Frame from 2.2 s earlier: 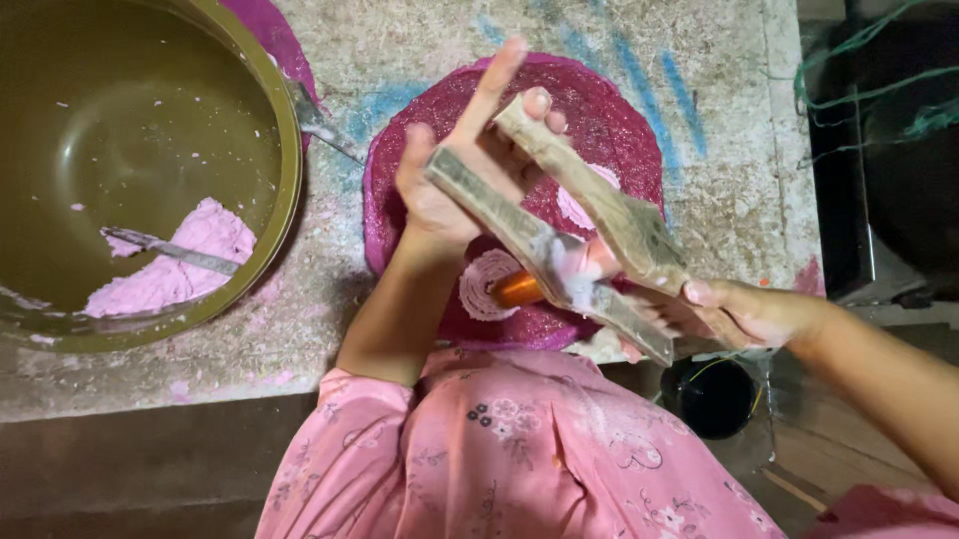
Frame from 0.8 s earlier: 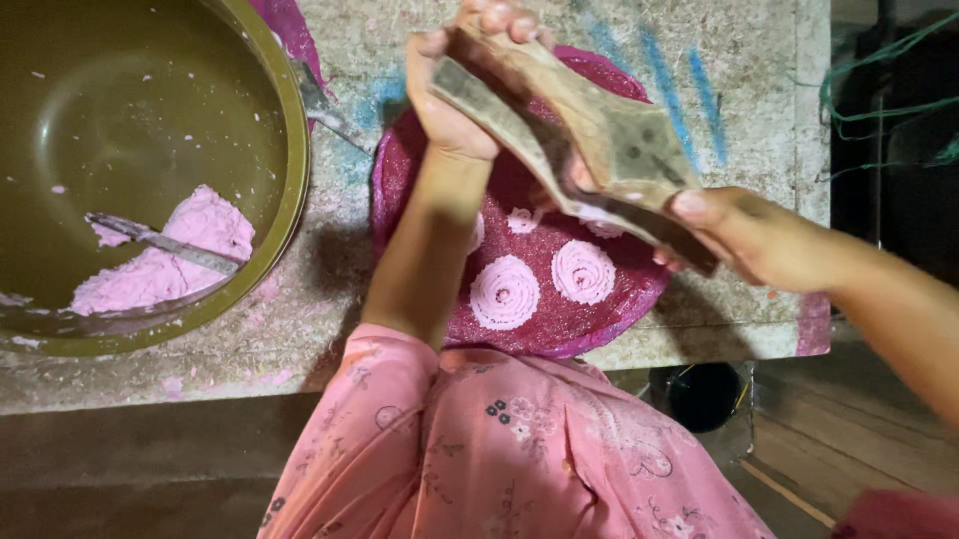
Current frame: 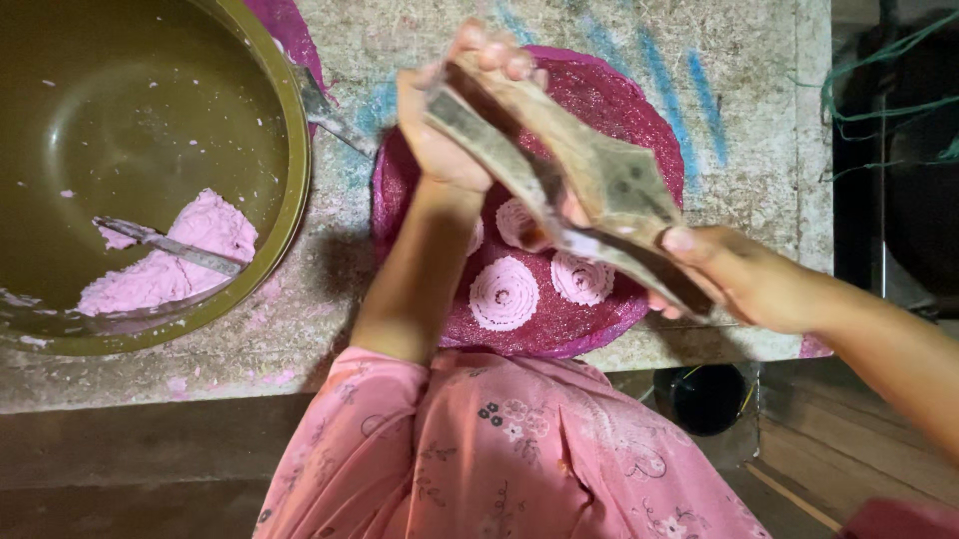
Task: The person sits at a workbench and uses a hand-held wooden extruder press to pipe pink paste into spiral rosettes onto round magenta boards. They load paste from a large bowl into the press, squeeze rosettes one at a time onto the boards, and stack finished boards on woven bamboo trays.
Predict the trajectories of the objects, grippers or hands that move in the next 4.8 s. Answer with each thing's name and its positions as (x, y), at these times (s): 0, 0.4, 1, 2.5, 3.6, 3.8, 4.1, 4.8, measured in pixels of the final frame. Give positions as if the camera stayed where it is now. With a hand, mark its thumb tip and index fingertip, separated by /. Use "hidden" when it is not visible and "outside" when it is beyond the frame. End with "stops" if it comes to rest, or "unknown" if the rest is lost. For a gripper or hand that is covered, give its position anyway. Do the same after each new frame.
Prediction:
wooden extruder press: (584, 198) (559, 157) (621, 153) (758, 147) (826, 259) (838, 268) (847, 274) (829, 266)
left hand: (429, 62)/(470, 50) (402, 18)/(443, 14) outside/(538, 8) (560, 167)/(572, 151) (498, 172)/(500, 165) (480, 185)/(485, 181) (448, 188)/(454, 185) (206, 159)/(180, 128)
right hand: (676, 233)/(654, 287) (639, 212)/(627, 259) (701, 211)/(676, 256) (808, 236)/(709, 205) (831, 351)/(780, 282) (839, 363)/(803, 285) (845, 368)/(793, 287) (821, 367)/(758, 297)

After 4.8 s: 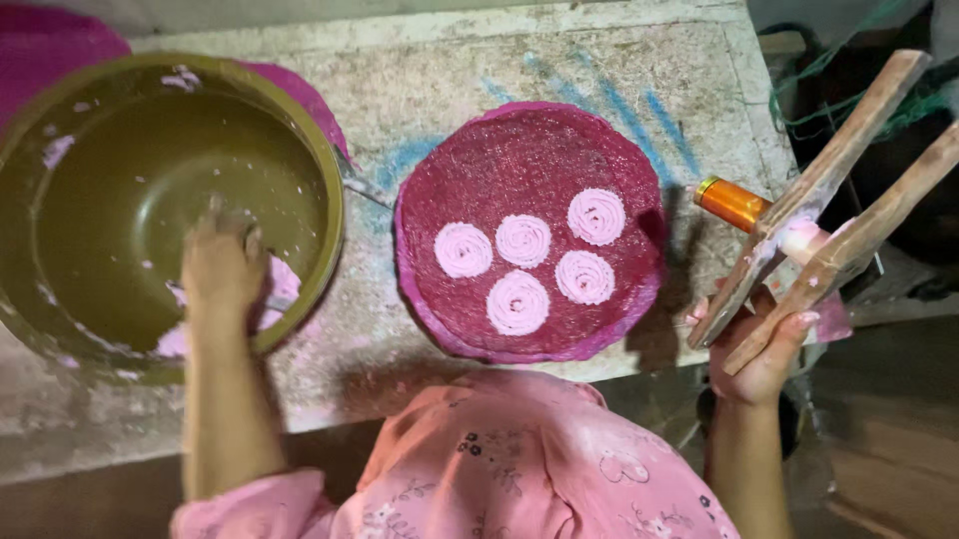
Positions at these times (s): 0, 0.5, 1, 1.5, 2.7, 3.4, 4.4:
wooden extruder press: (799, 240) (756, 266) (679, 239) (520, 255) (563, 244) (512, 236) (524, 218)
left hand: (259, 223)/(238, 202) (445, 192)/(448, 169) (450, 270)/(421, 249) (436, 177)/(423, 144) (380, 187)/(433, 156) (379, 153)/(415, 159) (377, 136)/(419, 138)
right hand: (816, 329)/(748, 281) (772, 361)/(697, 299) (710, 320)/(640, 281) (604, 281)/(565, 312) (645, 284)/(586, 312) (582, 253)/(593, 303) (597, 236)/(613, 293)

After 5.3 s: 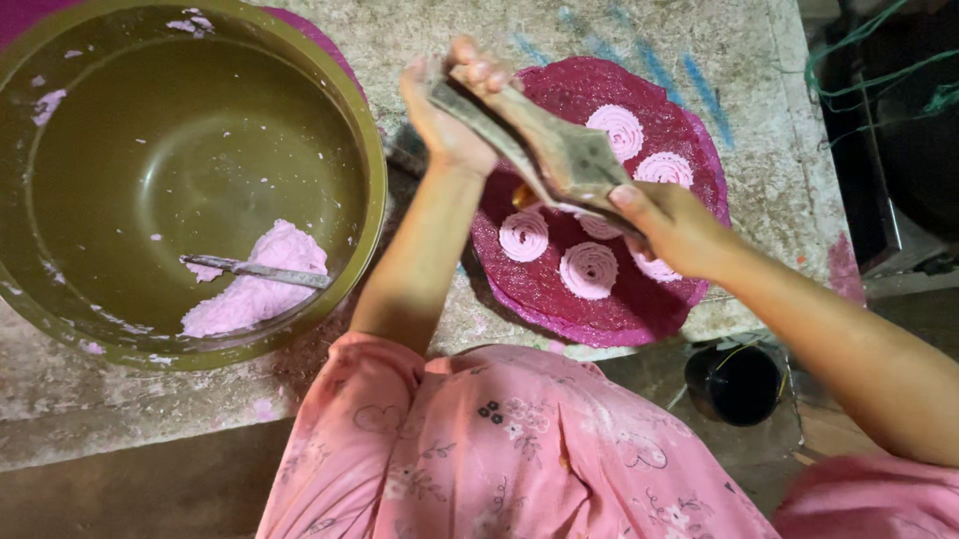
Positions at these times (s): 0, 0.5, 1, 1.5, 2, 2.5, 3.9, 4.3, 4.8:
wooden extruder press: (554, 162) (600, 196) (607, 182) (653, 164) (716, 217) (564, 245) (233, 211) (151, 215) (113, 235)
left hand: (416, 57)/(462, 68) (465, 98)/(505, 107) (543, 173)/(568, 167) (524, 193)/(532, 179) (500, 202)/(508, 202) (510, 289)/(518, 224) (256, 273)/(258, 241) (193, 244)/(166, 217) (151, 238)/(95, 214)
right hand: (623, 193)/(616, 229) (670, 220)/(670, 271) (673, 221)/(664, 255) (700, 218)/(659, 237) (746, 288)/(685, 275) (628, 352)/(623, 305) (271, 252)/(183, 155) (238, 225)/(221, 178) (210, 261)/(115, 252)

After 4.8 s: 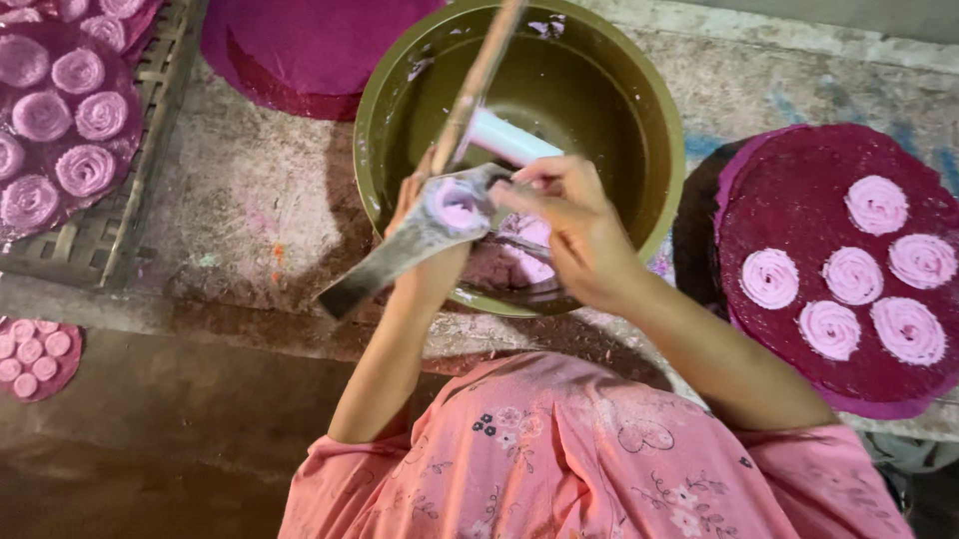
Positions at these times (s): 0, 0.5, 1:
wooden extruder press: (457, 187) (423, 204) (427, 206)
flat metal spatula: (521, 244) (533, 248) (527, 293)
left hand: (477, 197)/(457, 168) (452, 201)/(409, 162) (457, 208)/(421, 174)
right hand: (549, 228)/(502, 202) (599, 265)/(578, 246) (553, 332)/(555, 315)

